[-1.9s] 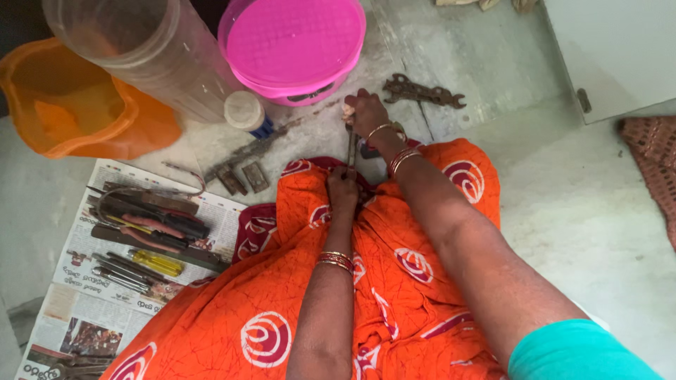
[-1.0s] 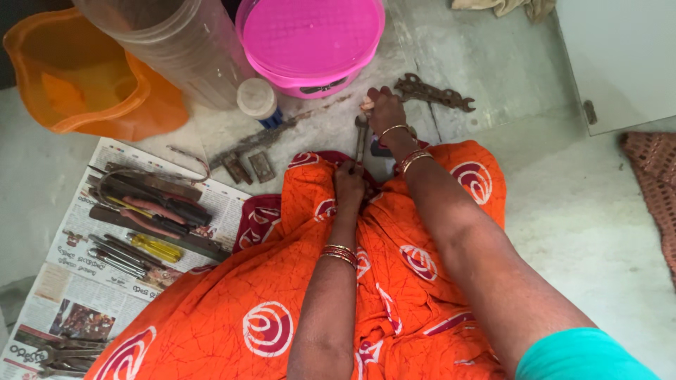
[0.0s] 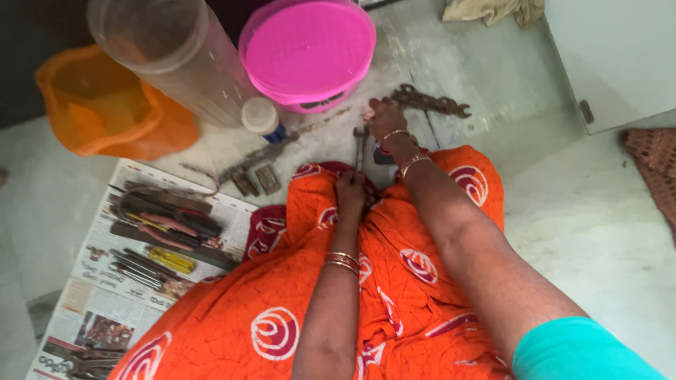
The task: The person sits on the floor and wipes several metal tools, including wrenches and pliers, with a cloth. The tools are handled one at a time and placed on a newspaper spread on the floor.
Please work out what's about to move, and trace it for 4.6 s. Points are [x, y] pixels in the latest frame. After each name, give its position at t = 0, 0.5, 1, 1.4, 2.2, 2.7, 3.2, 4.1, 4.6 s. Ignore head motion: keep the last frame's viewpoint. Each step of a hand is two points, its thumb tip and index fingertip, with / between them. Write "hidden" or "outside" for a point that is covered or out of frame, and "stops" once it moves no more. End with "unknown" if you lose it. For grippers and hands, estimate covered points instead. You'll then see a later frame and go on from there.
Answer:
pink patterned cloth: [371, 116] [388, 127] [365, 119] [358, 123] [359, 128] [367, 122] [371, 121] [382, 147] [371, 123]
left hand: [361, 174]/[365, 179] [354, 181]/[350, 159] [361, 181]/[361, 170] [360, 180]/[357, 174] [355, 184]/[354, 182] [356, 185]/[357, 183] [357, 185]/[358, 185] [356, 180]/[352, 174] [356, 182]/[356, 178]
right hand: [372, 122]/[372, 109] [376, 117]/[383, 99] [365, 122]/[361, 108] [355, 122]/[353, 114] [360, 135]/[359, 122] [366, 128]/[367, 115] [374, 125]/[374, 110] [365, 135]/[358, 131] [372, 120]/[365, 114]

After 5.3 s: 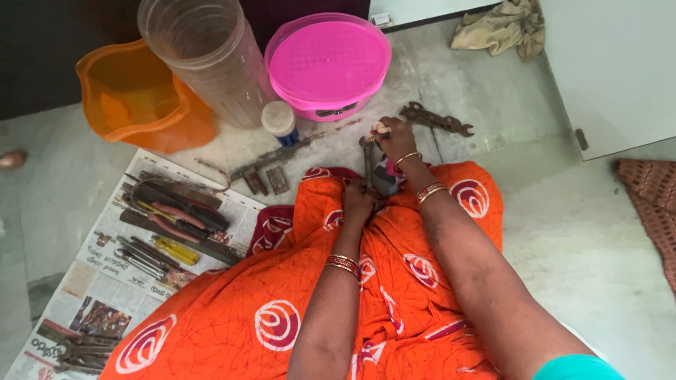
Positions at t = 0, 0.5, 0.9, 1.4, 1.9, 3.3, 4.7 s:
metal open-ended wrench: [368, 166] [364, 165] [355, 153] [344, 167] [360, 154] [356, 154] [351, 154]
pink patterned cloth: [384, 153] [383, 167] [371, 150] [391, 149] [397, 148] [350, 169] [366, 167]
left hand: [370, 189]/[368, 184] [367, 187]/[368, 182] [367, 176]/[360, 156] [341, 160]/[336, 161] [343, 169]/[351, 174] [337, 170]/[345, 178] [341, 176]/[341, 166]
right hand: [375, 135]/[378, 128] [368, 146]/[371, 148] [355, 155]/[360, 146] [358, 163]/[348, 161] [376, 135]/[382, 126] [344, 171]/[345, 162] [354, 152]/[349, 147]

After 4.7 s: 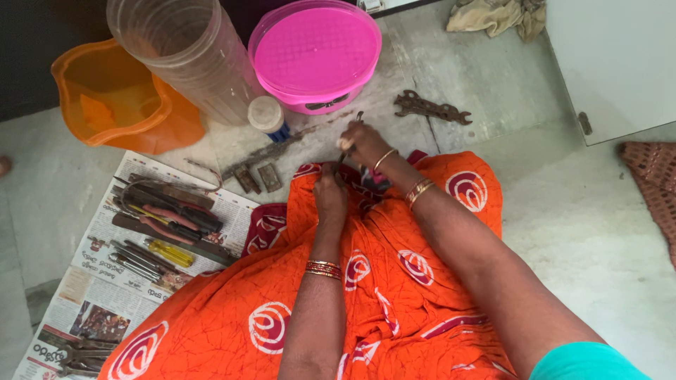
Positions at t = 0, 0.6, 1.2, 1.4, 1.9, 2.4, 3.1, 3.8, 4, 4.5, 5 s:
metal open-ended wrench: [344, 152] [350, 151] [347, 144] [343, 157] [347, 143] [354, 157] [358, 160] [356, 162] [357, 162] [365, 146] [336, 153]
pink patterned cloth: [361, 165] [376, 143] [364, 173] [370, 155] [363, 174] [379, 151] [381, 149] [374, 152] [369, 157] [374, 150] [354, 152]
left hand: [336, 175]/[335, 165] [339, 175]/[338, 157] [342, 179]/[335, 162] [342, 180]/[336, 164] [344, 178]/[341, 168] [345, 181]/[340, 165] [347, 183]/[331, 150] [345, 180]/[338, 158] [349, 182]/[351, 173] [358, 181]/[358, 169] [340, 168]/[342, 171]
right hand: [349, 150]/[343, 145] [362, 130]/[365, 124] [343, 169]/[344, 159] [347, 139]/[352, 129] [345, 167]/[345, 159] [366, 131]/[366, 124] [366, 130]/[367, 122] [366, 136]/[368, 127] [365, 134]/[376, 122] [370, 123]/[378, 118] [338, 148]/[348, 142]

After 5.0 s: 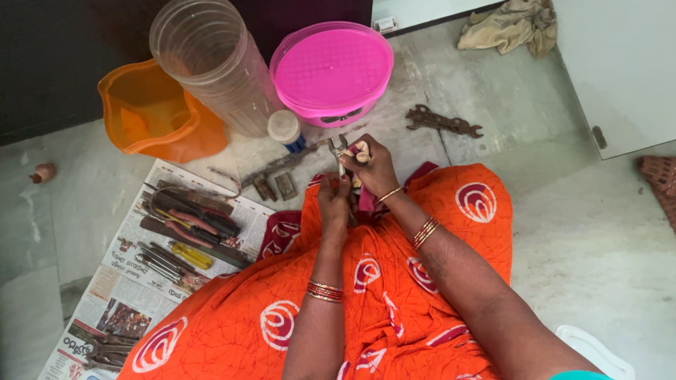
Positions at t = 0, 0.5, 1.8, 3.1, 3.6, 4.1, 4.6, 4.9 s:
metal open-ended wrench: [341, 165] [337, 175] [340, 176] [346, 182] [338, 184] [349, 172] [343, 169] [334, 176]
pink patterned cloth: [358, 163] [347, 163] [367, 159] [350, 159] [340, 172] [364, 165] [359, 168] [346, 172]
left hand: [345, 178]/[347, 181] [336, 187]/[339, 180] [338, 187]/[337, 182] [341, 198]/[343, 191] [335, 199]/[335, 185] [338, 194]/[342, 184] [340, 183]/[342, 186] [334, 185]/[333, 187]
right hand: [343, 159]/[352, 153] [335, 156]/[341, 150] [353, 140]/[361, 135] [346, 161]/[342, 153] [336, 173]/[331, 165] [354, 140]/[355, 140] [359, 129]/[354, 132] [332, 163]/[337, 154]

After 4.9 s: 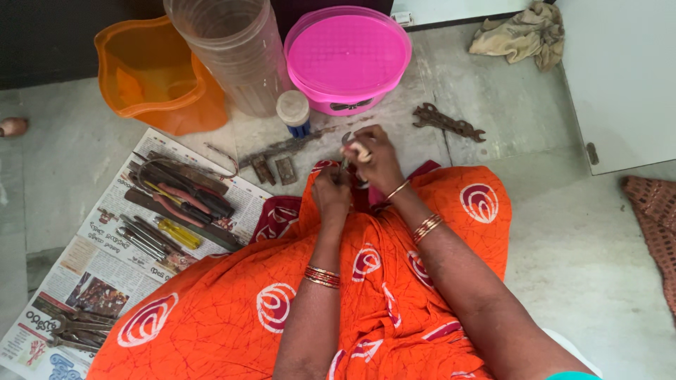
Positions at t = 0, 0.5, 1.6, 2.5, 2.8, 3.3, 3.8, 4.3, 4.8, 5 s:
right hand: [348, 148]/[354, 139] [339, 155]/[344, 147] [345, 153]/[348, 149] [347, 157]/[352, 152] [353, 143]/[360, 138] [348, 154]/[351, 147] [341, 159]/[345, 153] [347, 149]/[354, 141] [352, 140]/[359, 133] [352, 140]/[361, 135]

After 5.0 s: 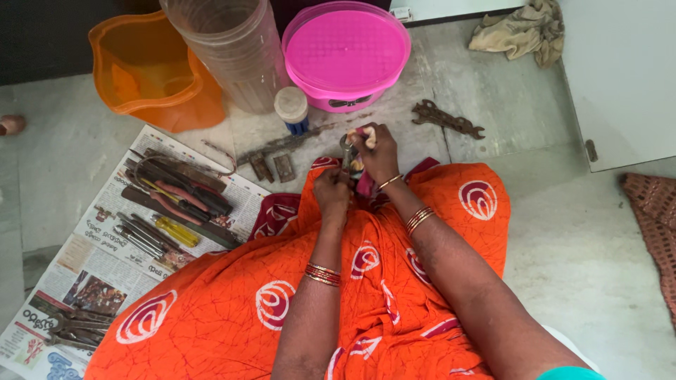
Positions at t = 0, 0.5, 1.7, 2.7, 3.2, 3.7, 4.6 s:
pink patterned cloth: [363, 152] [361, 151] [359, 148] [361, 152] [367, 167] [375, 159] [368, 167]
right hand: [352, 138]/[361, 133] [357, 134]/[360, 126] [345, 142]/[351, 138] [357, 153]/[350, 141] [358, 130]/[367, 134] [369, 121]/[373, 129] [356, 147]/[357, 139]

